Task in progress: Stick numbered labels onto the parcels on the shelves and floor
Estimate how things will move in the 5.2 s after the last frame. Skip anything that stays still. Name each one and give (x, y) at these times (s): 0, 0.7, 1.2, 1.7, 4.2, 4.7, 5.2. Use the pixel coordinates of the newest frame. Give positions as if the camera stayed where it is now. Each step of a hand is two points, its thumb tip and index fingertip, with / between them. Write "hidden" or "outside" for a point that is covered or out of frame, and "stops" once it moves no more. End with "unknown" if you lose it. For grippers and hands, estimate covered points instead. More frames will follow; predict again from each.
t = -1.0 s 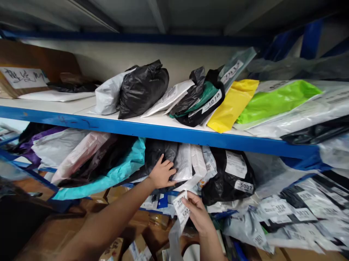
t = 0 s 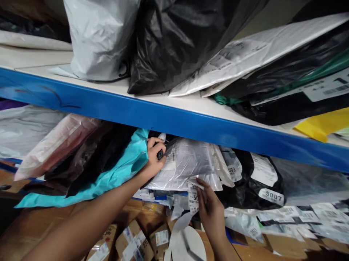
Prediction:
strip of numbered labels: (192, 204) (205, 202) (202, 207) (201, 210) (194, 216) (177, 222) (179, 186)
flat dark grey mailer bag: (161, 149) (183, 154) stops
crinkled black mailer bag: (154, 136) (162, 156) stops
left hand: (162, 154)/(164, 155) (188, 180)/(188, 175) (198, 176)/(199, 182) (204, 182)/(205, 190) unknown
right hand: (198, 190)/(196, 182) (212, 180)/(208, 180) (207, 175)/(216, 174) (207, 175)/(214, 174) (194, 173)/(190, 174) (184, 165)/(180, 157) (184, 167)/(182, 169)

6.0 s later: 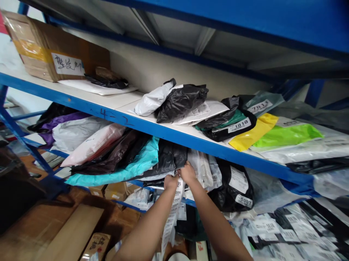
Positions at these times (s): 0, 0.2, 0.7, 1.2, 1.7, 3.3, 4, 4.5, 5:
strip of numbered labels: (174, 205) (175, 209) (167, 205) (168, 204) (161, 204) (160, 186) stops
white label 5005: hidden hidden hidden hidden (168, 186) (151, 171) (160, 169) (166, 168) (166, 167)
white label 5006: hidden hidden hidden hidden (164, 197) hidden hidden (164, 177) (163, 176)
left hand: (178, 173)/(177, 179) (177, 183)/(177, 191) (172, 175)/(169, 183) (169, 176)/(172, 183) (168, 187)/(168, 190) (148, 166)/(150, 156) unknown
right hand: (179, 169)/(178, 168) (180, 169)/(178, 167) (172, 174)/(171, 174) (173, 172)/(171, 172) (177, 171)/(175, 169) unknown

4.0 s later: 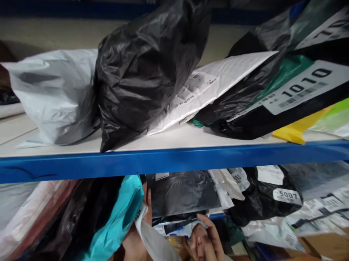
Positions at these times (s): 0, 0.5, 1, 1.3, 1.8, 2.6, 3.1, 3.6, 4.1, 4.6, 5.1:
strip of numbered labels: (169, 238) (170, 241) (171, 246) (170, 245) (174, 244) outside outside outside outside outside outside
turquoise mailer bag: (110, 235) (105, 242) stops
crinkled black mailer bag: (155, 180) (157, 181) (157, 181) (157, 181) (157, 181) (157, 181) (157, 181) (160, 179) (165, 177) stops
white label 5005: (159, 205) (167, 199) (168, 199) (162, 205) (174, 204) (195, 201) stops
white label 5006: hidden (169, 216) (168, 215) (165, 219) (168, 221) (175, 244) (165, 202) (167, 188) stops
white label 5010: hidden hidden hidden hidden hidden hidden (182, 255) (174, 257) outside outside outside
right hand: (201, 228)/(197, 218) (180, 210)/(181, 192) (175, 200)/(174, 192) (172, 205)/(167, 205) (189, 205)/(181, 201) (175, 246)/(175, 228) (164, 197)/(162, 197) (170, 178)/(165, 169) (147, 203)/(139, 205) (140, 203)/(139, 200) (142, 196)/(142, 187)

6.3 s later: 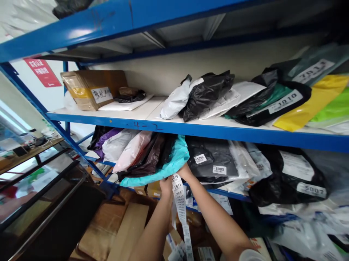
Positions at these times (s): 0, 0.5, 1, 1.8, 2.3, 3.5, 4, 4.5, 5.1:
strip of numbered labels: (181, 203) (178, 200) (174, 203) (156, 187) (151, 173) hidden hidden (159, 165) (160, 173)
turquoise mailer bag: (166, 168) (169, 168) (170, 168) (168, 162) (175, 158) stops
white label 5010: (176, 178) hidden hidden (157, 161) (151, 159) hidden hidden (159, 156) (160, 157)
white label 5012: hidden hidden (175, 194) (156, 182) (151, 177) hidden hidden hidden (160, 175)
left hand: (172, 172)/(172, 173) (170, 173)/(173, 178) (169, 177)/(171, 186) (158, 163)/(159, 167) (151, 163)/(151, 169) unknown

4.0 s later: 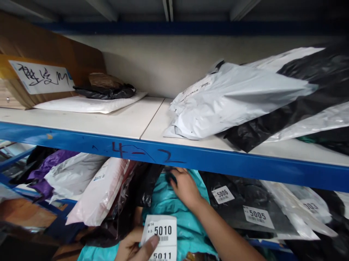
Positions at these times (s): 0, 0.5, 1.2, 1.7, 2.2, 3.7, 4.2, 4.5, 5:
strip of numbered labels: hidden (167, 242) outside (166, 252) (171, 249) outside outside outside outside
white label 5010: hidden (167, 223) (169, 217) (167, 226) (214, 207) (203, 220) stops
white label 5012: hidden hidden (167, 260) outside (172, 260) (164, 218) (149, 223) (151, 218) (151, 213)
right hand: (169, 176)/(168, 175) (173, 224)/(170, 211) (175, 211)/(172, 211) (179, 222)/(175, 226) (215, 209)/(213, 209) (165, 202)/(164, 206) (139, 220)/(140, 219) (145, 217)/(146, 212) (141, 218)/(147, 213)

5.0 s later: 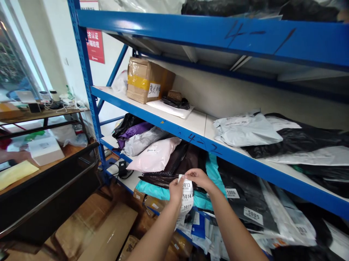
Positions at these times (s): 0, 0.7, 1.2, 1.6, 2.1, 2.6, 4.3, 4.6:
strip of numbered labels: (187, 197) (182, 206) (163, 206) (167, 192) (165, 197) (151, 186) (153, 181) (159, 180)
dark brown mailer bag: (180, 163) (180, 163) (185, 162) (188, 165) stops
white label 5012: (185, 178) (185, 186) (184, 184) stops
left hand: (185, 175)/(185, 183) (185, 185)/(183, 191) (170, 186)/(170, 189) (168, 168)/(164, 178) (162, 182)/(155, 191) (155, 162)/(155, 165) unknown
right hand: (183, 176)/(184, 177) (184, 182)/(184, 182) (179, 174)/(176, 171) (169, 170)/(169, 171) (170, 171)/(168, 172) (157, 161)/(156, 159) (159, 160)/(161, 163) (160, 162)/(163, 164)

